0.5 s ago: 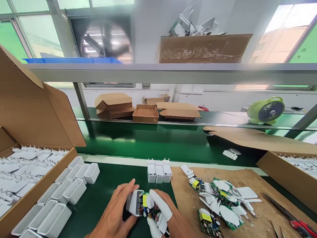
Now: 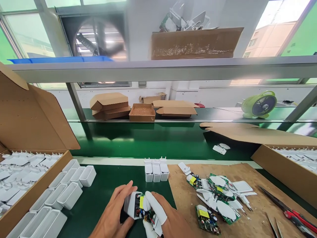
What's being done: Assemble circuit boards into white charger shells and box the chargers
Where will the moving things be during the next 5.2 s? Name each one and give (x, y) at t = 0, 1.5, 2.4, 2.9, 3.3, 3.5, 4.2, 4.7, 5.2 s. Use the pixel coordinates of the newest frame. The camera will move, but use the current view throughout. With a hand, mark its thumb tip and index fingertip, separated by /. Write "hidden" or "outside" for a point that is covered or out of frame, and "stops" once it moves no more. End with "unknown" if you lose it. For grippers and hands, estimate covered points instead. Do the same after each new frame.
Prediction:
white charger shell: (131, 205) (131, 205) hidden hidden hidden (134, 210) (133, 215) (133, 215) (139, 212)
circuit board with white plug cap: (143, 207) (143, 206) hidden hidden hidden (130, 208) (131, 208) (129, 208) (138, 205)
circuit board with white plug cap: (221, 149) (221, 149) (190, 151) (203, 169) (219, 193) (205, 197) (201, 188) stops
right hand: (158, 228)/(144, 194) (158, 228)/(144, 196) (189, 161)/(186, 152) unknown

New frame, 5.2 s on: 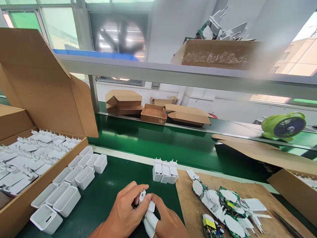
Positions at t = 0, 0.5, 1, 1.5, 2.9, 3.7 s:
white charger shell: (147, 208) (142, 205) (147, 209) (146, 207) (149, 206) (152, 200)
circuit board with white plug cap: (146, 202) (144, 199) (147, 203) (148, 201) hidden (151, 193)
left hand: (146, 193)/(149, 188) (133, 182)/(138, 177) (139, 200)/(148, 188) (133, 192)/(140, 181) (146, 218)/(142, 183) (146, 221)/(154, 193)
right hand: (157, 229)/(141, 207) (155, 220)/(138, 204) (159, 228)/(142, 213) (161, 225)/(145, 209) (155, 201)/(144, 203) (154, 208)/(156, 194)

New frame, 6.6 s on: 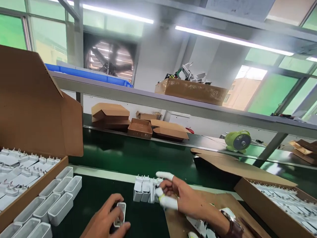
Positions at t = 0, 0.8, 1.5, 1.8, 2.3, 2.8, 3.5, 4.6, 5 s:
white charger shell: hidden (119, 214) (120, 216) (121, 220) (122, 220) (130, 226) (130, 227) (140, 230) (135, 227)
circuit board with white plug cap: (159, 193) outside outside outside (142, 234) (154, 223) (152, 223) (152, 227) (136, 222)
right hand: (160, 199)/(156, 186) outside outside outside/(135, 222) outside/(137, 223) outside/(145, 214) outside/(143, 215) outside/(139, 219) (142, 237)/(133, 225)

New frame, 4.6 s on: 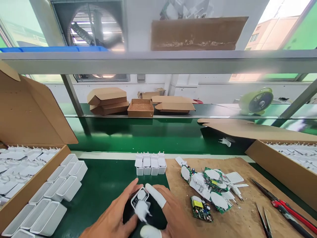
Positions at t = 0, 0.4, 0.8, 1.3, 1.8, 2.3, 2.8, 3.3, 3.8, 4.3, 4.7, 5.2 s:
white charger shell: (140, 200) (137, 197) (138, 195) (137, 195) (138, 195) (141, 194) (138, 191) (142, 193) (141, 194) (139, 199) (139, 198) (141, 190)
circuit board with white plug cap: (141, 202) (134, 192) (136, 188) (140, 187) (138, 187) (141, 189) (143, 185) (143, 187) (140, 187) (143, 183) (145, 181) (147, 179)
left hand: (135, 211)/(135, 180) (132, 199)/(134, 180) (135, 195)/(138, 176) (126, 189)/(128, 168) (127, 190)/(131, 175) (133, 192)/(140, 178) (122, 185)/(125, 171) (129, 194)/(135, 177) (135, 200)/(135, 180) (136, 209)/(131, 178) (138, 208)/(130, 181) (142, 216)/(127, 176)
right hand: (144, 219)/(141, 191) (147, 204)/(136, 196) (152, 207)/(139, 199) (151, 200)/(136, 192) (150, 206)/(135, 197) (156, 208)/(139, 193) (151, 200)/(137, 192) (153, 205)/(138, 197) (150, 205)/(142, 196) (145, 195)/(138, 190) (145, 194)/(135, 197) (148, 198)/(144, 187)

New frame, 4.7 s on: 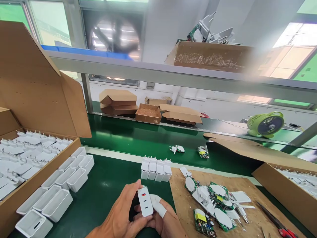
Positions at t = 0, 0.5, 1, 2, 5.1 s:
white charger shell: (145, 202) (147, 194) (147, 195) (151, 207) (138, 169)
circuit board with yellow transformer: (203, 152) (203, 152) (203, 152) (203, 152) (206, 184)
left hand: (142, 211)/(139, 183) (145, 221)/(136, 177) (147, 222)/(134, 176) (143, 215)/(138, 182) (213, 192)/(213, 178)
right hand: (152, 198)/(141, 200) (154, 204)/(150, 192) (157, 210)/(147, 202) (155, 200)/(148, 200) unknown

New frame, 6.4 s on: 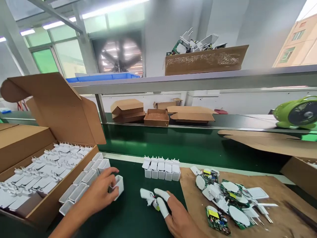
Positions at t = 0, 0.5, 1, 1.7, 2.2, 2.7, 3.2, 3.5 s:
white charger shell: (117, 187) (140, 190) (139, 193) (134, 190) (139, 191) (145, 196) stops
circuit board with white plug cap: (154, 200) (160, 208) (159, 206) (161, 192) (161, 190) (155, 197) stops
left hand: (115, 185)/(112, 191) (143, 198)/(140, 195) (141, 206)/(143, 178) (129, 196)/(138, 172) (141, 203)/(142, 177) (144, 203)/(146, 178) (144, 204)/(148, 180) (143, 205)/(147, 180)
right hand: (169, 210)/(154, 194) (172, 199)/(164, 193) (171, 218)/(158, 190) (170, 202)/(162, 185) (170, 204)/(163, 185) (168, 213)/(158, 186) (169, 218)/(157, 185) (167, 215)/(155, 185)

